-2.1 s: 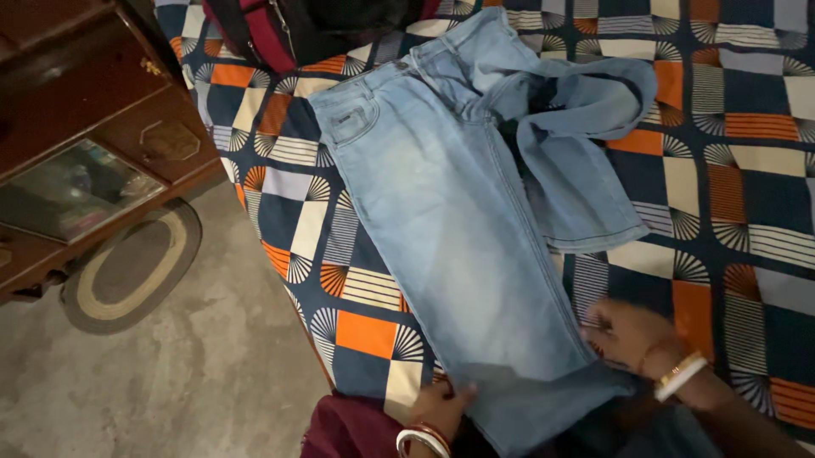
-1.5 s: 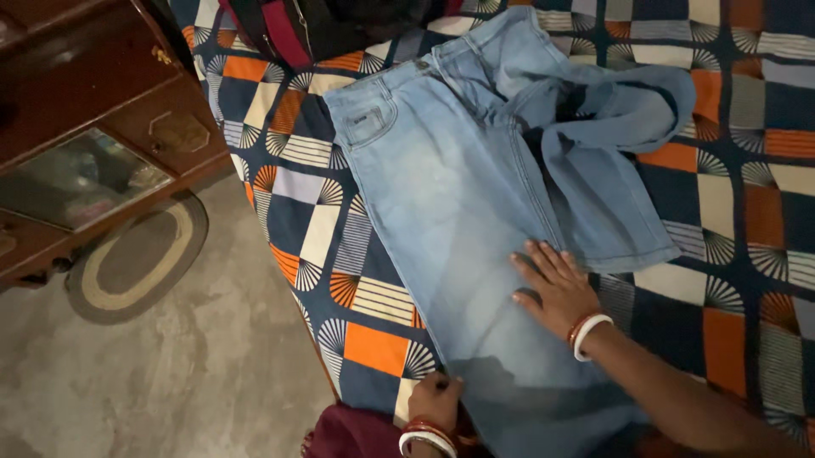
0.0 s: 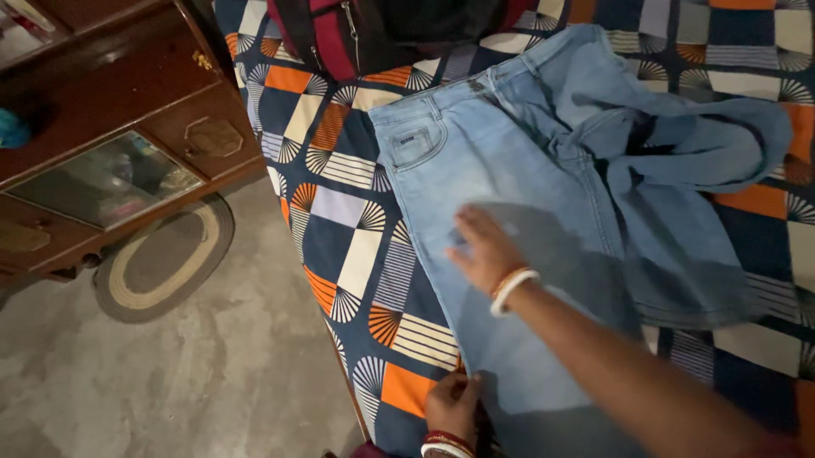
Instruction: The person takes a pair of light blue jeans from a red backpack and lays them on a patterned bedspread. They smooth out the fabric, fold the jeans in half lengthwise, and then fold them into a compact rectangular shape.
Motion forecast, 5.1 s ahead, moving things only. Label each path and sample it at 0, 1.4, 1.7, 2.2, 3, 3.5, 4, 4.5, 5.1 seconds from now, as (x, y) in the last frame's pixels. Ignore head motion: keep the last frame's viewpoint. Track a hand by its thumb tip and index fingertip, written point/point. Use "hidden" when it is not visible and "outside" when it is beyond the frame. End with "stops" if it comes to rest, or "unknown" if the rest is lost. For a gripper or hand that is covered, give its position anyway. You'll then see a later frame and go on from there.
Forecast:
light blue jeans: (567, 242) (554, 232) (554, 233) (544, 232) (545, 261) (547, 274) (549, 282) (545, 283) (572, 310)
left hand: (476, 379)/(473, 384) (474, 378)/(471, 382) (476, 381)/(475, 384) (473, 373)/(473, 380) (498, 424)/(479, 408) (506, 451)/(488, 432) (507, 454)/(487, 439) outside (496, 400)/(489, 382)
right hand: (450, 250)/(460, 215) (440, 167)/(447, 136) (400, 218)/(405, 178) (480, 260)/(480, 216) (534, 370)/(530, 325) outside/(515, 437) (599, 450)/(602, 400) (639, 441)/(646, 405) (628, 342)/(621, 323)

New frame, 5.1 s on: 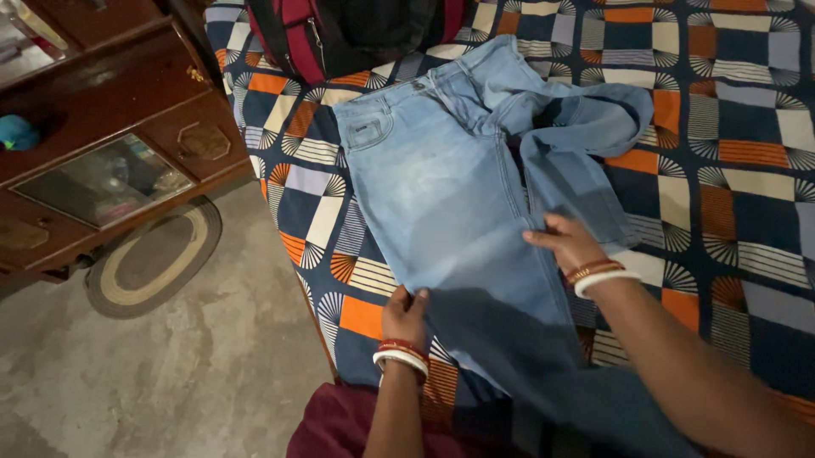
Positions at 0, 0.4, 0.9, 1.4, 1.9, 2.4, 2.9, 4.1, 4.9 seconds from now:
left hand: (426, 292)/(422, 282) (447, 341)/(422, 320) (465, 356)/(455, 351) (513, 399)/(504, 378) (518, 429)/(508, 402) (506, 434)/(500, 446) (437, 337)/(434, 338) (485, 355)/(463, 307) (474, 352)/(450, 301)
right hand: (527, 237)/(526, 230) (534, 270)/(528, 249) (545, 299)/(546, 291) (564, 340)/(563, 329) (595, 392)/(589, 350) (599, 397)/(593, 352) outside/(495, 440) (498, 258)/(512, 243) (468, 344)/(467, 305)

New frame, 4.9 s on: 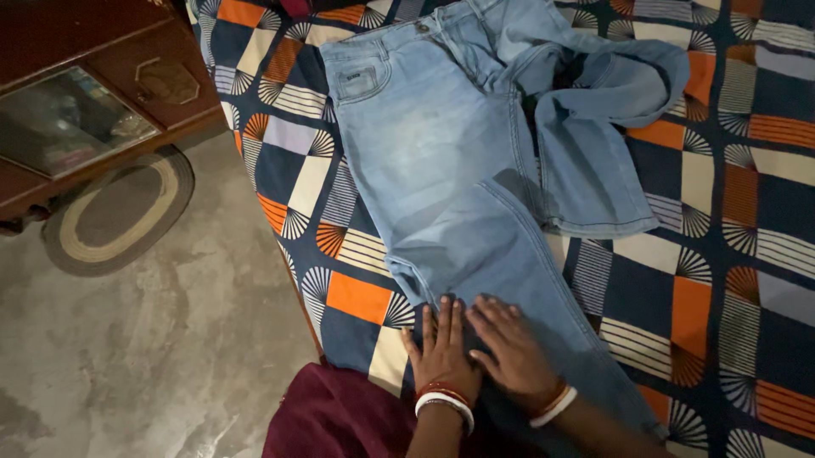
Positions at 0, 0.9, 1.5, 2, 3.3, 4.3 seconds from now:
light blue jeans: (494, 182) (494, 182) (494, 182) (494, 182) (503, 234) (506, 260)
left hand: (479, 354)/(453, 300) (523, 431)/(492, 349) (530, 436)/(493, 351) (539, 441)/(510, 376) outside outside
right hand: (474, 348)/(473, 306) (532, 382)/(539, 336) (550, 381)/(558, 332) (549, 380)/(560, 331) outside/(578, 438) outside

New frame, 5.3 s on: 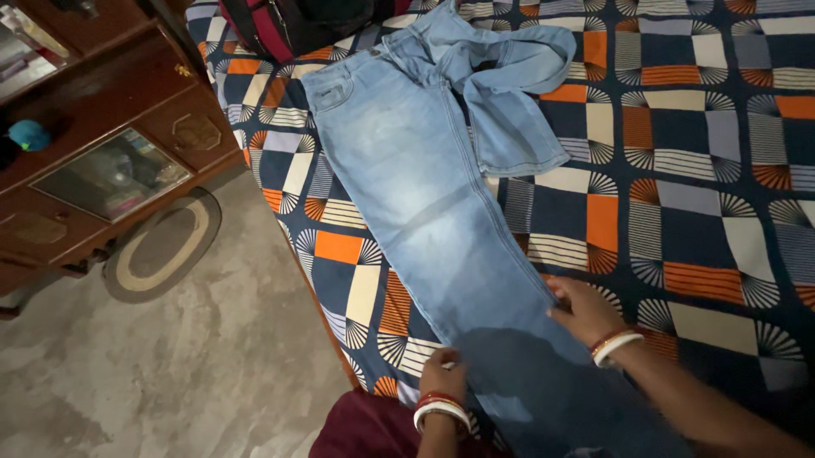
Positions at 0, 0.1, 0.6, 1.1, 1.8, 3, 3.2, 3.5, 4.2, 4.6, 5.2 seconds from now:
light blue jeans: (448, 176) (446, 176) (442, 177) (446, 178) (432, 157) stops
left hand: (463, 363)/(453, 351) (464, 365)/(457, 354) (466, 386)/(464, 381) (463, 390)/(462, 392) (480, 296)/(464, 274) (475, 338)/(451, 298) (476, 340)/(452, 298) (477, 341)/(452, 296) (478, 339)/(454, 293) (481, 335)/(454, 290) (484, 347)/(458, 299)
right hand: (548, 311)/(546, 287) (547, 309)/(548, 287) (569, 334)/(572, 323) (520, 310)/(519, 282) (473, 364)/(460, 329) (423, 275)/(414, 242) (430, 276)/(427, 241) (451, 280)/(454, 242) (475, 305)/(474, 264) (491, 286)/(496, 246) (488, 288)/(495, 247)

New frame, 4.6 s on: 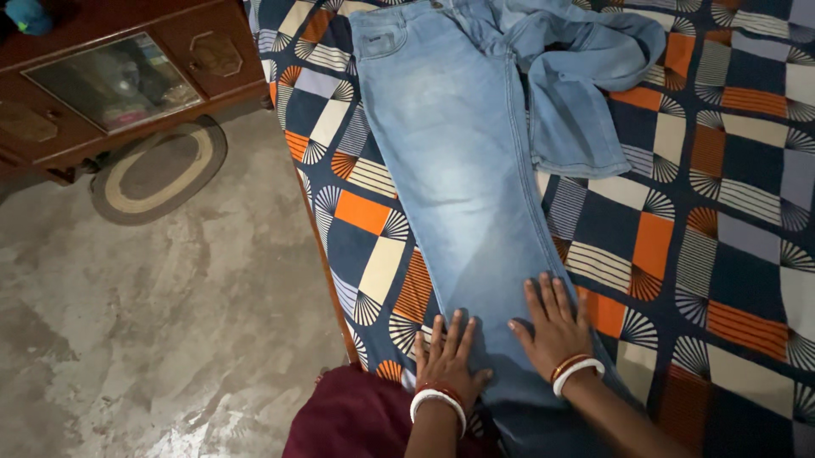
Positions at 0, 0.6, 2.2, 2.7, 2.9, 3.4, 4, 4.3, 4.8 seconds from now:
light blue jeans: (492, 155) (492, 155) (492, 155) (492, 155) (492, 155) (451, 143) (456, 135) (452, 155) (452, 155)
left hand: (491, 374)/(473, 316) (488, 385)/(473, 325) (387, 141)/(390, 115) (394, 137)/(396, 114) unknown
right hand: (513, 321)/(530, 278) (511, 325)/(531, 282) (459, 334)/(487, 294) (427, 272)/(460, 255) (462, 332)/(500, 313) outside outside (505, 410)/(557, 405) outside

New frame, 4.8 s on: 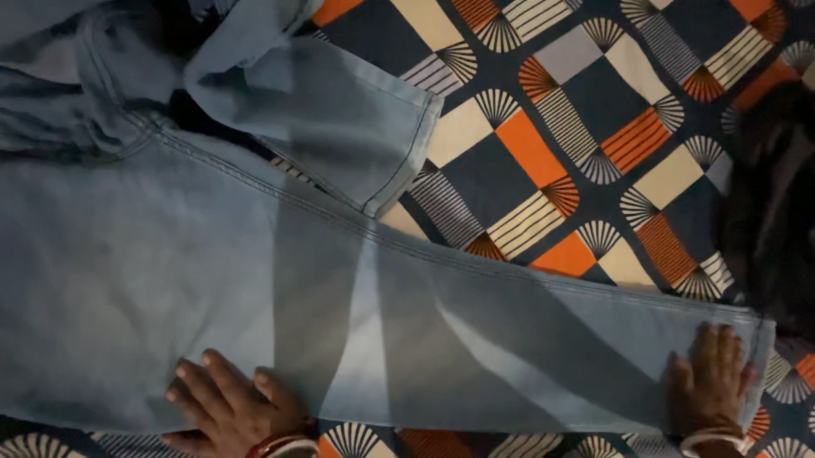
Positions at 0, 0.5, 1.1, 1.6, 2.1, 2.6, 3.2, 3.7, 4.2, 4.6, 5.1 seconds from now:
light blue jeans: (261, 239) (261, 239) (261, 239) (261, 239) (261, 239) (261, 239) (245, 215) (209, 215) (212, 219) (229, 221) (241, 218)
left hand: (257, 371)/(207, 355) (242, 377)/(196, 361) (231, 384)/(196, 365) (239, 374)/(201, 356) (283, 366)/(253, 355) (295, 354)/(267, 337) outside outside outside outside outside
right hand: (677, 357)/(710, 323) (446, 370)/(449, 313) (367, 328)/(356, 288) (372, 317)/(362, 276) (372, 306)/(370, 267) (362, 293)/(355, 252) outside outside outside outside (83, 9)/outside

